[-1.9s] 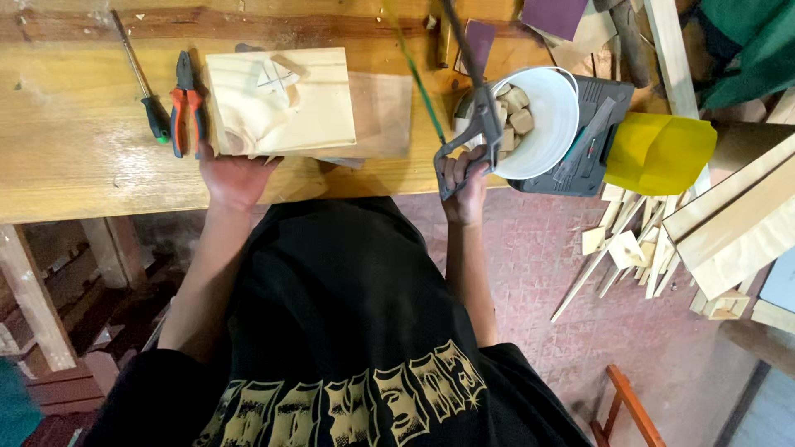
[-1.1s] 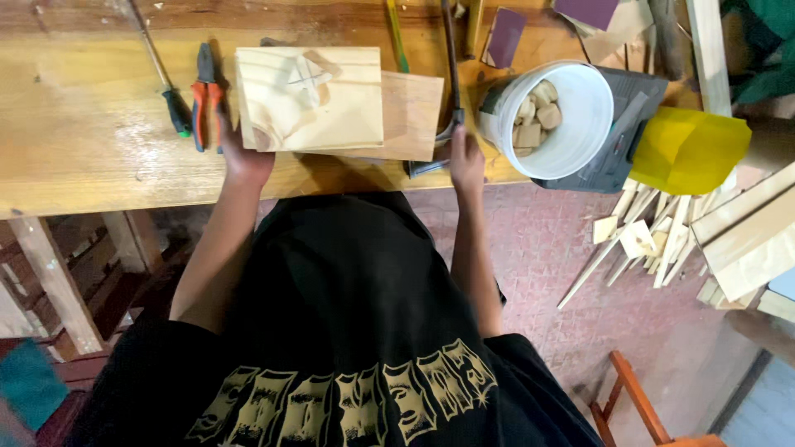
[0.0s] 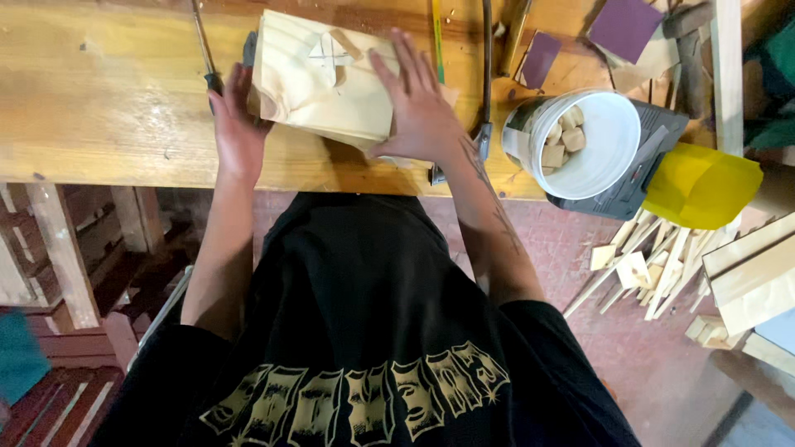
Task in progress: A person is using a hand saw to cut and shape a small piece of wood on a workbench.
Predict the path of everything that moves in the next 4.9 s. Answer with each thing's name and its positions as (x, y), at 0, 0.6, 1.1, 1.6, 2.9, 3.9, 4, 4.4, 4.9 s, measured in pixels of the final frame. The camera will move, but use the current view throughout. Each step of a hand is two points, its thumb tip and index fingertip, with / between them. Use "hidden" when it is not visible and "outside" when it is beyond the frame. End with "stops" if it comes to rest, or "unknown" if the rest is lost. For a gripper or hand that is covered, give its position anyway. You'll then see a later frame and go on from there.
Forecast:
hacksaw with grey handle and green-yellow blade: (472, 75) (472, 75) (472, 75) (472, 75) (472, 75) (498, 75) (503, 69) (503, 43) (394, 56)
thick pale pine block with a knot: (325, 79) (346, 99) stops
small cross-shaped wood piece: (329, 56) (338, 93) (338, 93) hidden (352, 95) (362, 91) (360, 89) (356, 83) (357, 77)
left hand: (211, 91)/(241, 63) (289, 203)/(307, 191) (478, 405)/(519, 378) (383, 163)/(379, 127) (378, 123)/(326, 60) (357, 105)/(346, 87) (354, 101)/(348, 84) (354, 94)/(351, 79) (355, 83)/(352, 65)
right hand: (363, 154)/(379, 50) (328, 180)/(322, 153) (249, 311)/(225, 294) (362, 104)/(377, 68) (462, 166)/(460, 196) (517, 141)/(536, 129) (510, 118)/(524, 113) (504, 111)/(492, 110) (401, 135)/(409, 157)

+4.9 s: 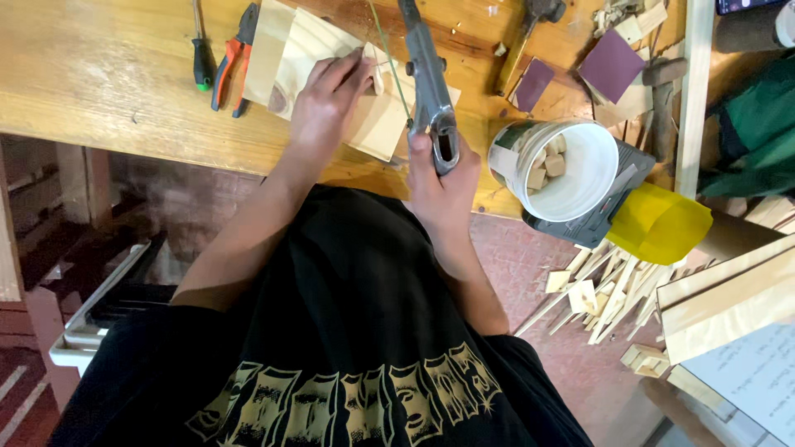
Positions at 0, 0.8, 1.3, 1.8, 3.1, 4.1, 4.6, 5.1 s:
hacksaw with grey handle and green-yellow blade: (417, 56) (402, 67) (408, 65) (407, 60) (403, 22) (397, 39) (401, 43) (397, 34)
small cross-shaped wood piece: (374, 71) (366, 66) (366, 66) (367, 65) (353, 59) (353, 61) (355, 63) (347, 70)
left hand: (367, 77)/(368, 58) (364, 71)/(366, 54) (362, 71)/(367, 55) (356, 74)/(366, 56) (350, 68)/(357, 51) (346, 69)/(356, 52) (349, 62)/(358, 54) (342, 2)/outside
right hand: (420, 133)/(420, 157) (405, 146)/(418, 173) (411, 142)/(419, 165) (403, 125)/(408, 154) (397, 71)/(408, 112) (385, 85)/(393, 133) (379, 77)/(397, 116) (384, 84)/(395, 119)

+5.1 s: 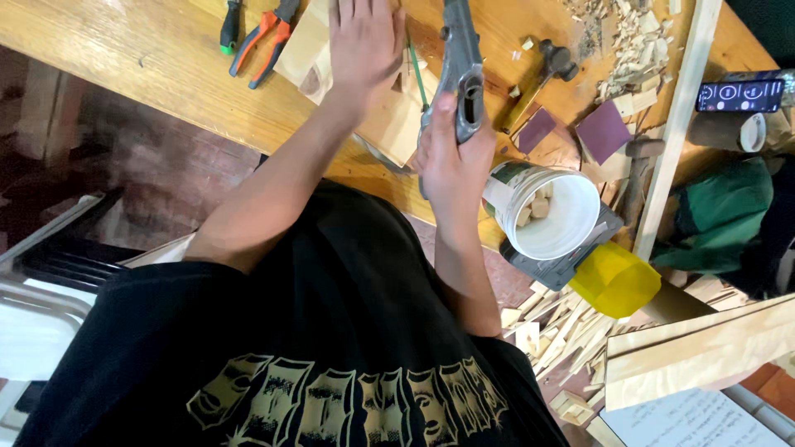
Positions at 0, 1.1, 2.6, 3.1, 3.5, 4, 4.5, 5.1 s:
hacksaw with grey handle and green-yellow blade: (455, 52) (459, 56) (435, 106) (451, 61) (453, 59) (455, 65) (457, 62) (460, 46)
left hand: (398, 9)/outside (379, 33)/outside unknown
right hand: (446, 93)/(440, 128) (446, 123)/(438, 147) (406, 189)/(422, 205) (425, 139)/(438, 165) (425, 141)/(443, 167) (425, 145)/(436, 168) (424, 144)/(434, 161) (424, 110)/(438, 135)

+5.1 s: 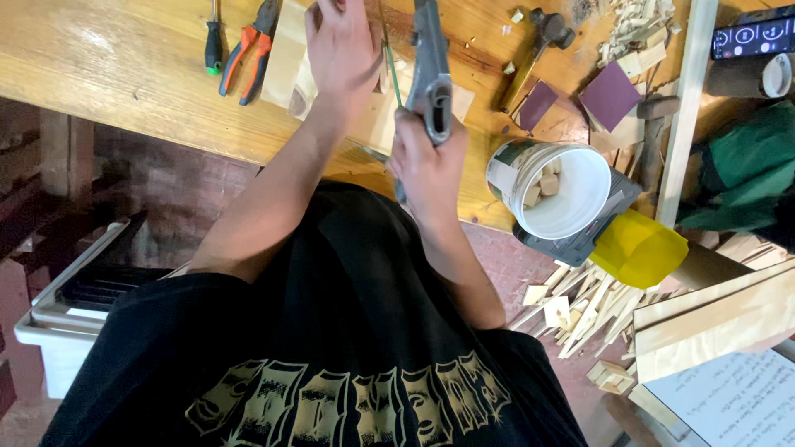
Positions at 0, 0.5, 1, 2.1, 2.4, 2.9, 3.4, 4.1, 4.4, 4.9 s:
hacksaw with grey handle and green-yellow blade: (425, 50) (435, 51) (441, 46) (421, 13) (427, 18) (438, 28) (429, 23) (432, 39) (438, 47) (426, 40)
left hand: (365, 21)/outside (359, 22)/outside (357, 23)/outside (353, 32)/outside (349, 36)/outside (346, 35)/outside (346, 29)/outside (368, 83)/(385, 70) (363, 76)/(385, 74) (371, 76)/(386, 78)
right hand: (398, 118)/(415, 141) (411, 99)/(432, 132) (416, 92)/(429, 129) (400, 68)/(415, 92) (404, 86)/(421, 110) (417, 84)/(426, 105) (409, 60)/(428, 89) (419, 101)/(431, 121) (424, 107)/(430, 128) (419, 99)/(433, 117)

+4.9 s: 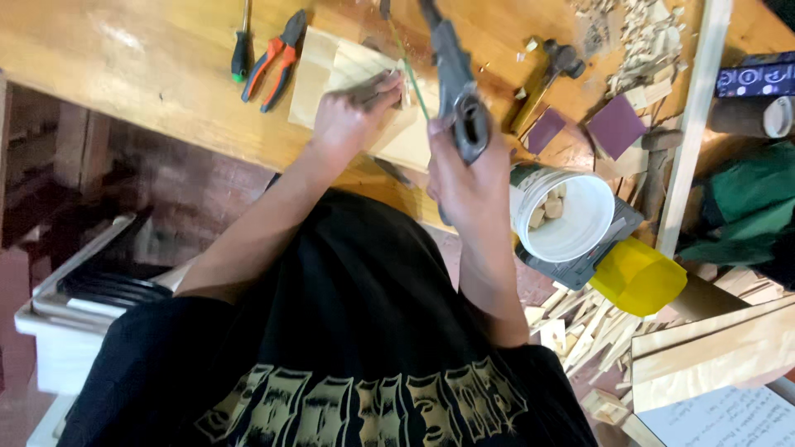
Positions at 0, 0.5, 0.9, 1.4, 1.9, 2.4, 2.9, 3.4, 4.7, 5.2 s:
hacksaw with grey handle and green-yellow blade: (447, 65) (437, 47) (438, 59) (458, 70) (443, 69) (441, 64) (442, 52) (473, 56) (449, 17) (426, 19)
small cross-shaped wood piece: (402, 84) (406, 84) (405, 79) (406, 79) (405, 80) (405, 80) (405, 77) (403, 76) (408, 76) (392, 61)
left hand: (389, 92)/(402, 94) (388, 98)/(403, 98) (387, 98)/(401, 102) (392, 105)/(405, 101) (388, 107)/(399, 106) (390, 98)/(404, 95) (379, 85)/(400, 94) (388, 82)/(401, 78) (391, 84)/(407, 75) (362, 92)/(398, 67)
right hand: (437, 118)/(449, 136) (430, 95)/(426, 112) (431, 104)/(434, 114) (449, 100)/(448, 115) (430, 96)/(439, 107) (425, 83)/(436, 96) (427, 71)/(440, 91) (476, 91)/(475, 77) (454, 56)/(467, 62) (404, 1)/(422, 37)

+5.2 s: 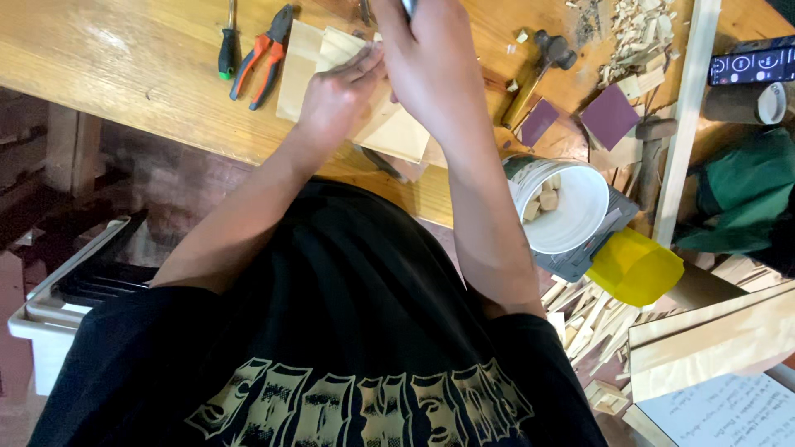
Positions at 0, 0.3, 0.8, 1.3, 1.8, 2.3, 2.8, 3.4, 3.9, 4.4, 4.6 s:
hacksaw with grey handle and green-yellow blade: (407, 7) (422, 19) (445, 38) (425, 77) (429, 86) (434, 92) (446, 71) (441, 61) (430, 95) (419, 76) (417, 32)
left hand: (350, 87)/(385, 62) (359, 70)/(382, 62) (362, 78)/(382, 64) (377, 73)/(382, 62) (373, 69)/(383, 61) (373, 68)/(384, 55) (359, 70)/(384, 61) (362, 73)/(386, 58) (370, 65)/(385, 52) (353, 73)/(384, 60) (351, 76)/(382, 61)
right hand: outside/(405, 26) (379, 2)/(401, 30) (438, 60)/(449, 81) (426, 130)/(438, 142) (429, 143)/(441, 159) (431, 147)/(440, 154) (433, 92)/(441, 98) (427, 60)/(434, 64) (410, 28)/(417, 94) (416, 3)/(408, 63) (405, 52)/(411, 85)

